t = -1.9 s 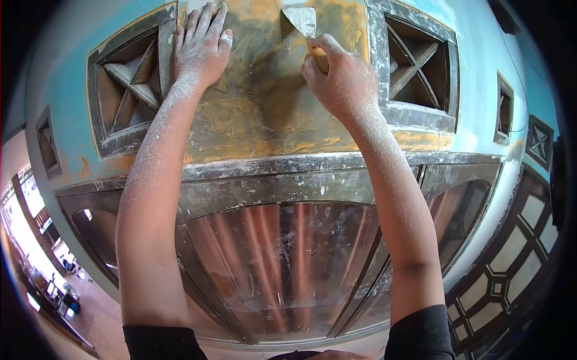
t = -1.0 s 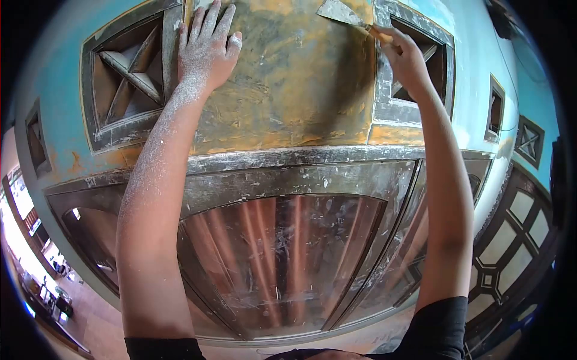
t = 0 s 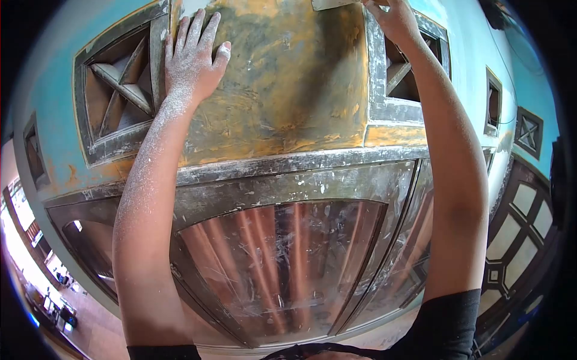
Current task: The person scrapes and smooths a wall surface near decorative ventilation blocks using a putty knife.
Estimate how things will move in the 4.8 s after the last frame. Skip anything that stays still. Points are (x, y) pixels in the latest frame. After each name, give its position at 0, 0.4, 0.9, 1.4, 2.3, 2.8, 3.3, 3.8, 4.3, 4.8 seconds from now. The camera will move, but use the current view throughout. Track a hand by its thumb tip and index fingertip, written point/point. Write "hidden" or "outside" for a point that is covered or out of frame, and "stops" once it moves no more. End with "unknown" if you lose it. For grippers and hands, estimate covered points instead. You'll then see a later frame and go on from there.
putty knife with yellow wooden handle: (341, 3) (325, 2) (319, 1) (349, 5) (312, 36) (297, 15) (303, 31) (357, 13) (366, 2) (355, 3)
right hand: (364, 2)/outside outside outside (382, 22)/(380, 13) (316, 70)/(324, 50) (300, 42)/(311, 29) (302, 62)/(314, 45) (355, 35)/(363, 25) (359, 2)/outside (357, 18)/(362, 12)

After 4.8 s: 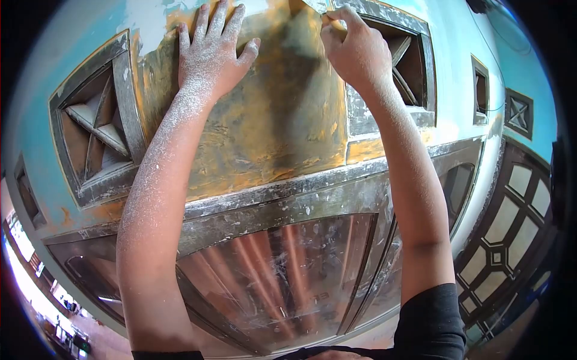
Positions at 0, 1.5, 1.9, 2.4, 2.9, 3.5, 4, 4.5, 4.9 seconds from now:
putty knife with yellow wooden handle: (323, 10) (296, 94) (246, 108) (220, 71) (197, 39) (193, 24) (193, 15) (192, 12) (164, 39)
left hand: (247, 42)/(232, 6) (249, 137)/(246, 104) (253, 135)/(240, 103) (189, 69)/(172, 41) (218, 68)/(192, 40) (210, 45)/(189, 27) (213, 43)/(191, 34) (203, 46)/(188, 26) (158, 74)/(149, 44)
right hand: (327, 28)/(332, 18) (293, 131)/(304, 110) (253, 151)/(259, 120) (259, 59)/(265, 25) (268, 69)/(272, 44) (270, 65)/(275, 43) (266, 79)/(267, 52) unknown

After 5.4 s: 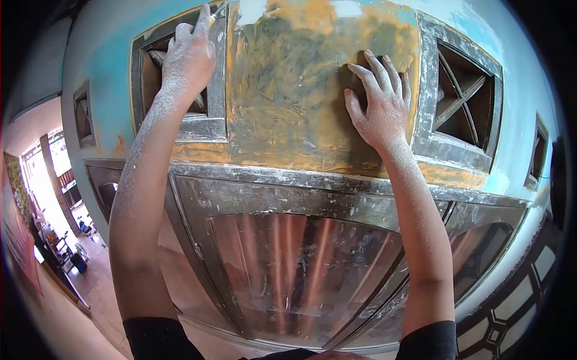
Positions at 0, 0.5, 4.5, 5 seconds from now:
putty knife with yellow wooden handle: (215, 13) (238, 29) hidden (373, 8)
left hand: (200, 41)/(198, 9) (223, 67)/(230, 33) unknown

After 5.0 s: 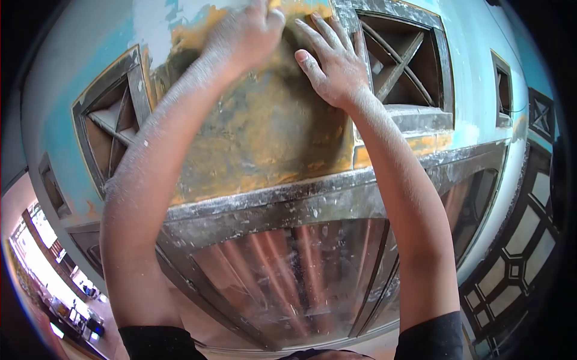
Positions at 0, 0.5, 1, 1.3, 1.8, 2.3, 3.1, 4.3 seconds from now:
putty knife with yellow wooden handle: (274, 4) (346, 13) outside outside outside outside outside outside
left hand: (276, 20)/outside (294, 54)/(292, 40) (215, 51)/(210, 20) (217, 56)/(210, 23) unknown
right hand: (299, 53)/(301, 21) (340, 26)/(338, 38) (362, 2)/outside outside outside outside outside outside

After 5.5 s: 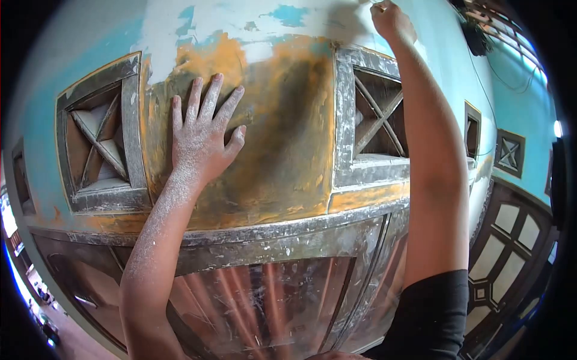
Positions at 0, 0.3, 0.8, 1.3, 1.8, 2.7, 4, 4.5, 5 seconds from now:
putty knife with yellow wooden handle: (374, 4) (375, 33) (338, 56) (308, 71) (300, 62) (213, 81) (206, 105) (208, 74) (196, 69)
right hand: (377, 7)/(382, 9) (374, 46)/(377, 41) (338, 75)/(345, 64) (304, 96)/(313, 81) (289, 83)/(303, 65) (207, 99)/(225, 76) (226, 158)/(228, 116) (212, 174)/(211, 130) (208, 184)/(199, 146)

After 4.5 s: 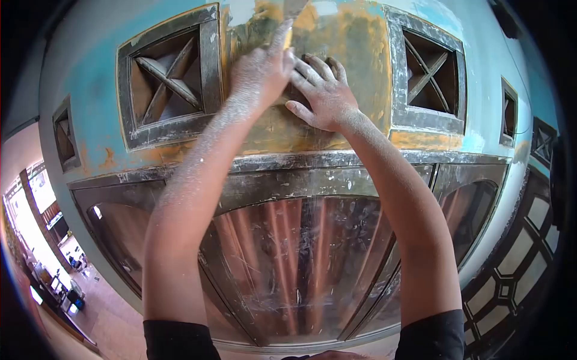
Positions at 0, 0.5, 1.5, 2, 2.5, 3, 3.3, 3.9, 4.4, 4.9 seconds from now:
putty knife with yellow wooden handle: (291, 16) (277, 15) (277, 13) (265, 15) (266, 15) (274, 9) (276, 8) (275, 8) (240, 32) (237, 50)
left hand: (289, 53)/(279, 25) (292, 41)/(275, 32) (289, 38)/(272, 29) (272, 44)/(258, 23) (278, 38)/(259, 25) (288, 35)/(266, 20) (289, 35)/(268, 21) (286, 33)/(267, 17) (241, 61)/(230, 45) (245, 81)/(230, 64)
right hand: (290, 99)/(291, 62) (285, 107)/(279, 75) (313, 98)/(313, 69) stops

